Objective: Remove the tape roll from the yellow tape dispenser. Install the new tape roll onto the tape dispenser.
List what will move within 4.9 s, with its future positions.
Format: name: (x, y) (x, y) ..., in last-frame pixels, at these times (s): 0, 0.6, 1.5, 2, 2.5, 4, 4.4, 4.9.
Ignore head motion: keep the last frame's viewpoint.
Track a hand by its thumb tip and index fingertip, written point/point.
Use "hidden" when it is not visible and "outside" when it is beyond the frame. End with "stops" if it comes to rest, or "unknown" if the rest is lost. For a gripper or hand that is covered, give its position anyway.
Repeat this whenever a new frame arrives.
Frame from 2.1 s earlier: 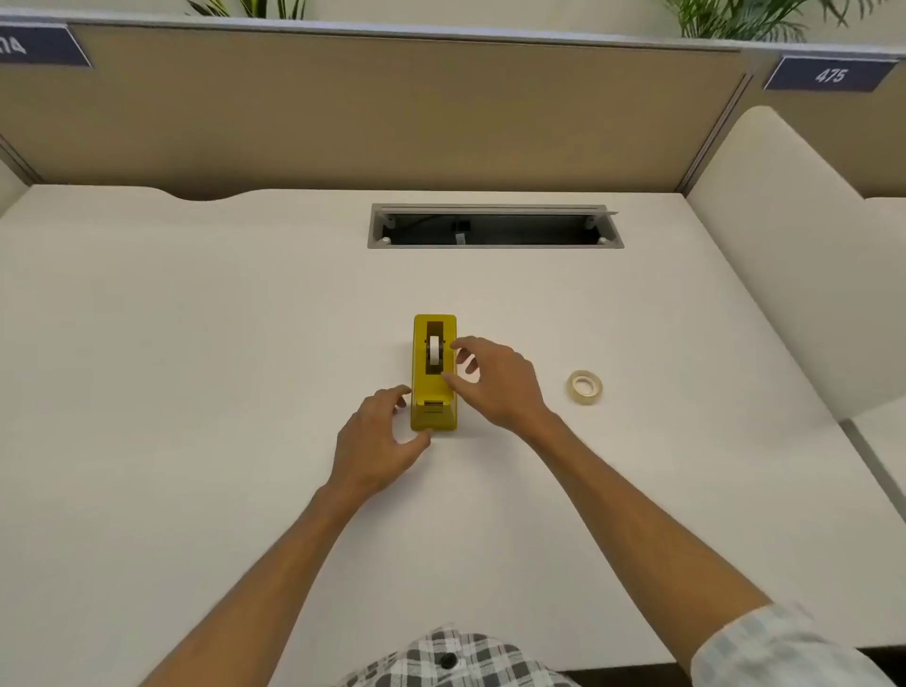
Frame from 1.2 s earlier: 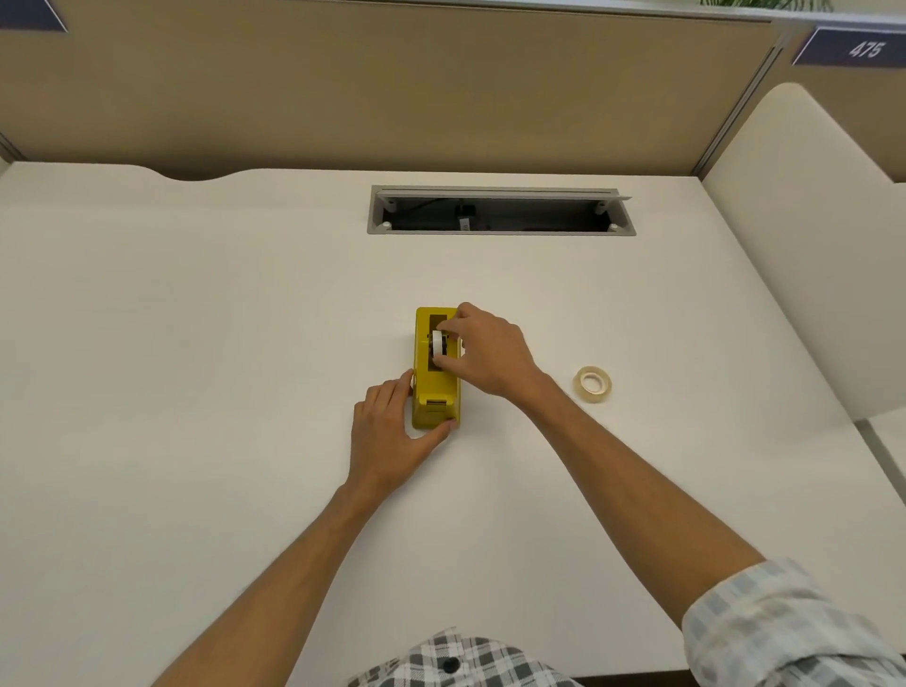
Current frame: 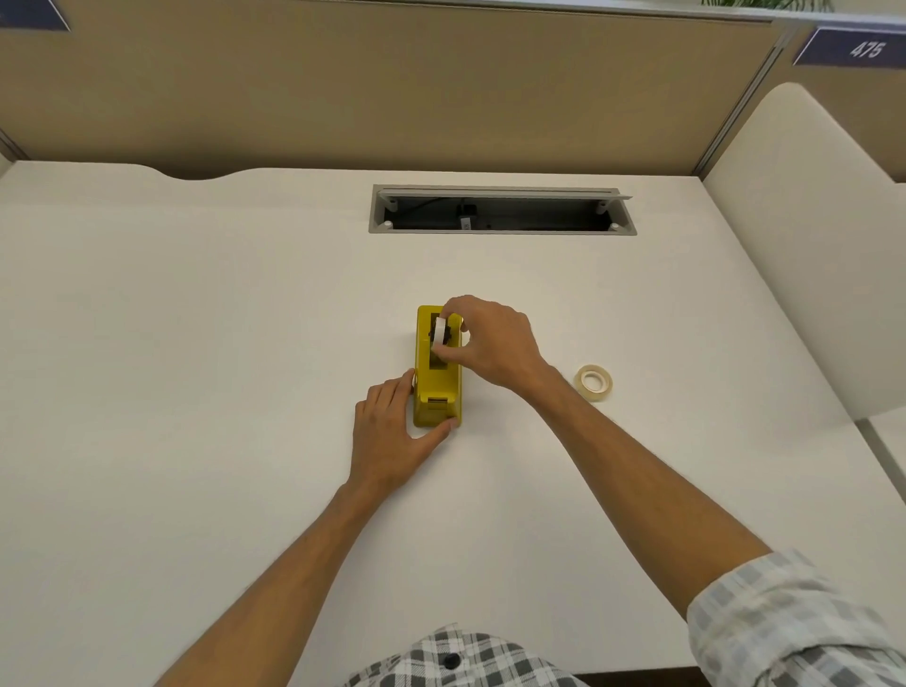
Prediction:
white tape roll: (439, 331) (440, 365) (459, 384) (507, 380) (522, 404) stops
yellowish clear tape roll: (593, 381) (593, 381) (593, 381) (593, 381) (593, 381) (521, 401) (500, 406) (481, 405)
black dispenser spindle: hidden (446, 367) (449, 387) (441, 379) (447, 380) (479, 393) (481, 400) (470, 399)
left hand: (452, 420)/(415, 371) (426, 374)/(427, 346) (447, 400)/(452, 371) (431, 390)/(433, 366) (439, 391)/(446, 364) (468, 403)/(477, 379) (472, 414)/(483, 382) (464, 412)/(473, 381)
right hand: (431, 344)/(443, 314) (434, 385)/(439, 352) (458, 413)/(464, 366) (503, 403)/(507, 366) (511, 420)/(520, 392) (520, 417)/(522, 375) (498, 431)/(500, 377) (490, 415)/(490, 386)

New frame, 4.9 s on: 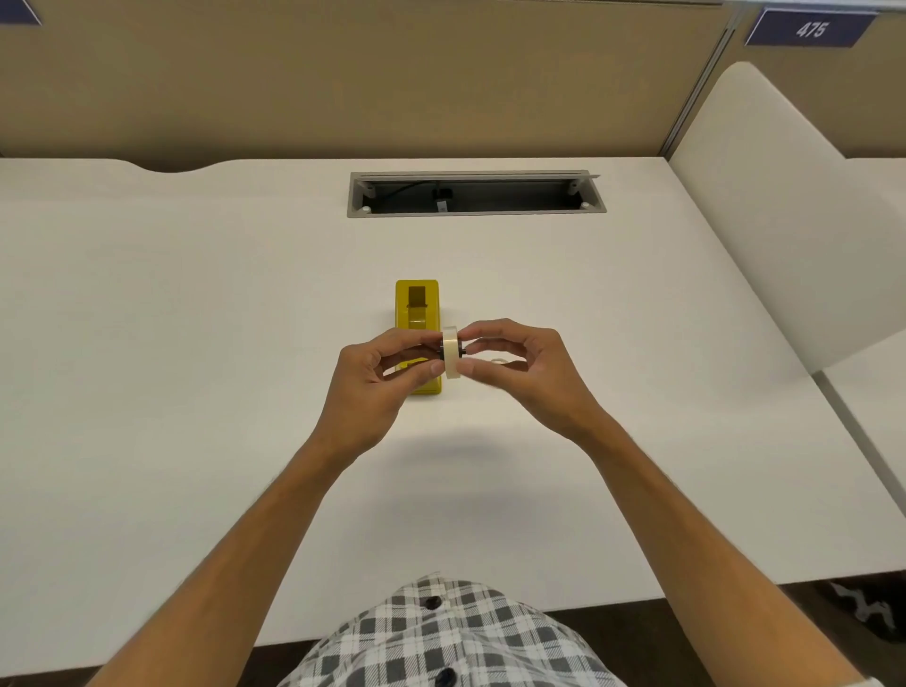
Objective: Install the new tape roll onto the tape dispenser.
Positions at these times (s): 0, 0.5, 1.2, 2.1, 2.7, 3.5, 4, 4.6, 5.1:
yellowish clear tape roll: (452, 353) (437, 340) (417, 304) stops
black dispenser spindle: (443, 351) (433, 341) (416, 306) (416, 307) hidden hidden hidden hidden hidden
left hand: (438, 363)/(445, 335) (425, 351)/(432, 324) (411, 312)/(412, 298) (411, 311)/(409, 296) (422, 325)/(415, 288) (422, 327)/(415, 292) (424, 318)/(417, 292) (424, 320)/(417, 293) (421, 313)/(416, 289)
right hand: (462, 363)/(461, 339) (449, 350)/(445, 331) (422, 312)/(423, 299) (422, 313)/(423, 291) (419, 318)/(418, 294) (418, 299)/(420, 298) (422, 293)/(425, 295) (420, 304)/(420, 302) (422, 307)/(421, 306)

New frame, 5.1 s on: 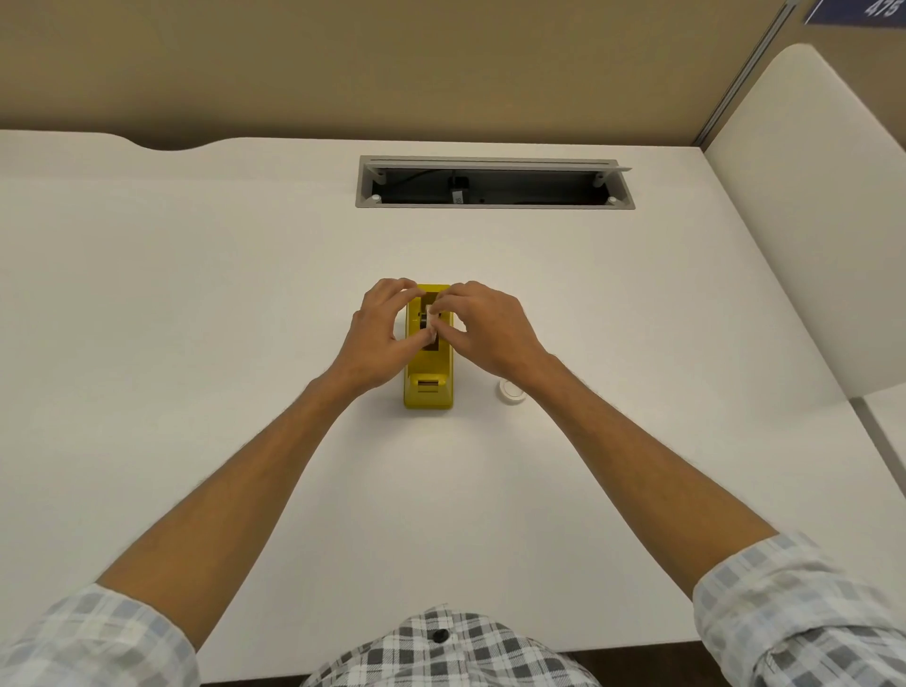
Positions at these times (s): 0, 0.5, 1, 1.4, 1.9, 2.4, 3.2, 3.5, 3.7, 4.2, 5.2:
right hand: (435, 318)/(434, 316) (436, 309)/(440, 313) (436, 305)/(438, 309) (435, 304)/(437, 311) (434, 302)/(436, 304) stops

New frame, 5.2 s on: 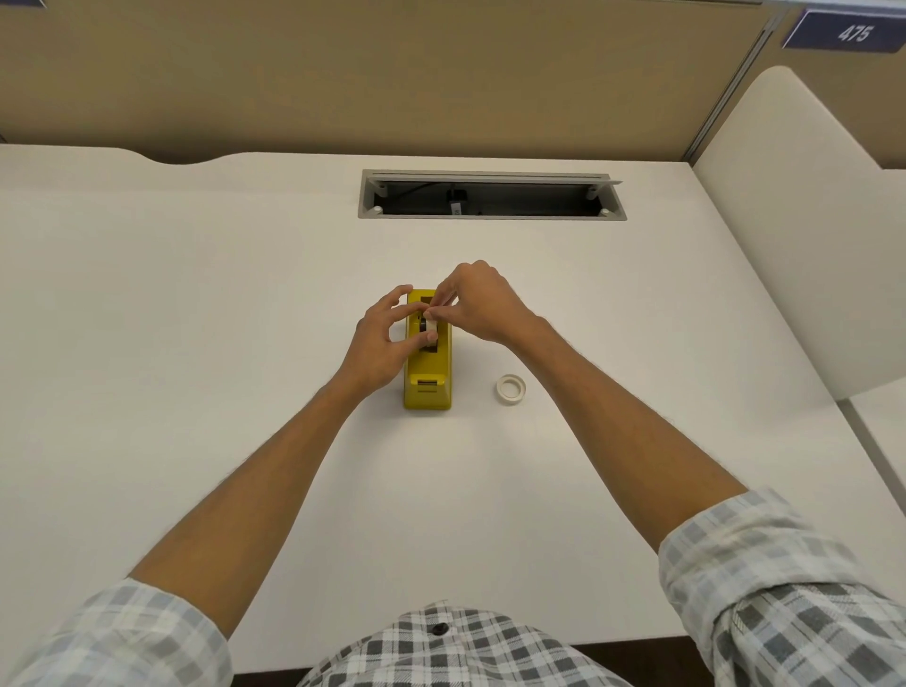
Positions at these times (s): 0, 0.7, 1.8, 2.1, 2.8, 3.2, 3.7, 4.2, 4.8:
right hand: (426, 308)/(432, 305) (426, 303)/(434, 298) (432, 326)/(434, 320) (432, 322)/(432, 322) (431, 316)/(432, 326) (432, 321)/(431, 328) stops

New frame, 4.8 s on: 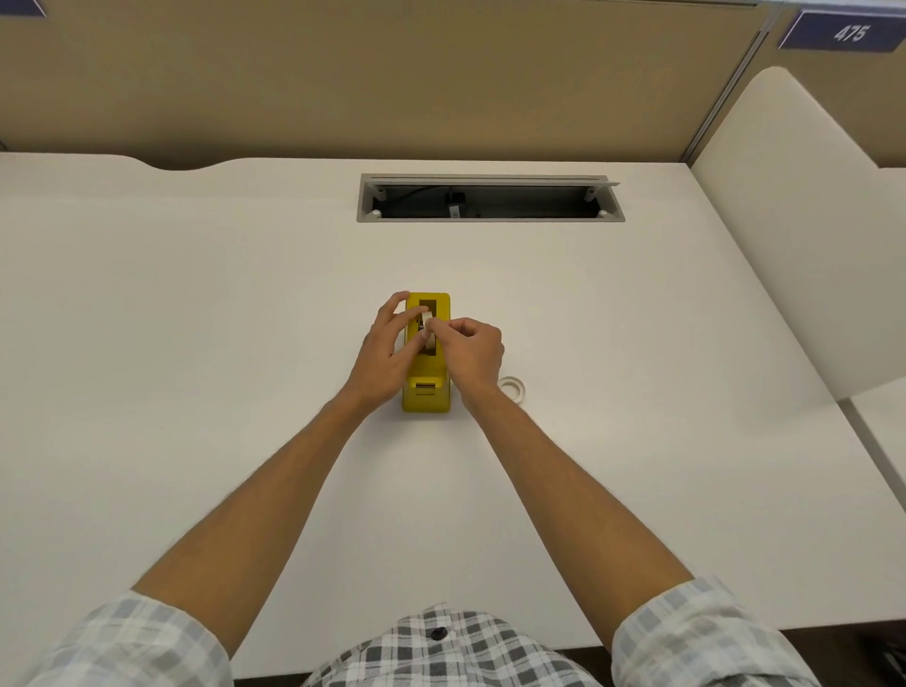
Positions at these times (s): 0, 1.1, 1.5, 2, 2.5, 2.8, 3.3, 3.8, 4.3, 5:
left hand: (424, 328)/(429, 307) (427, 341)/(424, 311) (431, 331)/(427, 307) (430, 341)/(427, 307) (433, 346)/(428, 307) (433, 345)/(429, 307) (432, 337)/(429, 308) stops
right hand: (429, 322)/(429, 338) (425, 310)/(430, 338) (431, 326)/(429, 336) (434, 323)/(432, 336) (425, 309)/(432, 326) (422, 308)/(433, 321) (427, 317)/(434, 329) (431, 311)/(436, 323) (432, 306)/(432, 310) (427, 305)/(431, 308)

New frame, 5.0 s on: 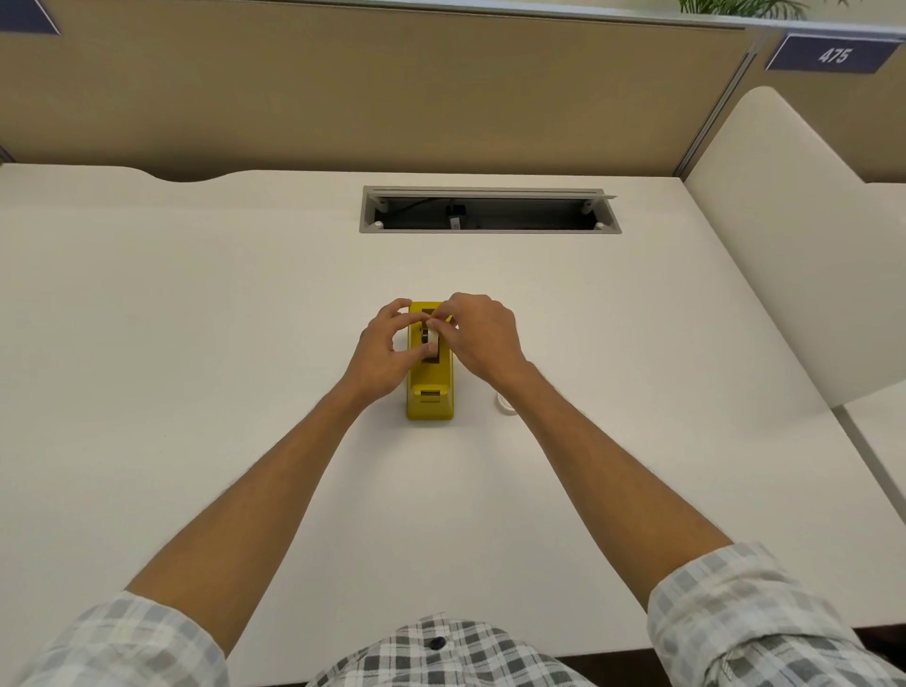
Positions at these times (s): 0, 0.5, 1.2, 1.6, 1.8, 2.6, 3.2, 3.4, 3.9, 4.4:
right hand: (431, 314)/(434, 316) (428, 313)/(435, 317) (427, 315)/(434, 321) (431, 319)/(432, 322) (432, 321)/(431, 322) (433, 327)/(432, 335) (430, 324)/(433, 336) (429, 324)/(432, 334) stops

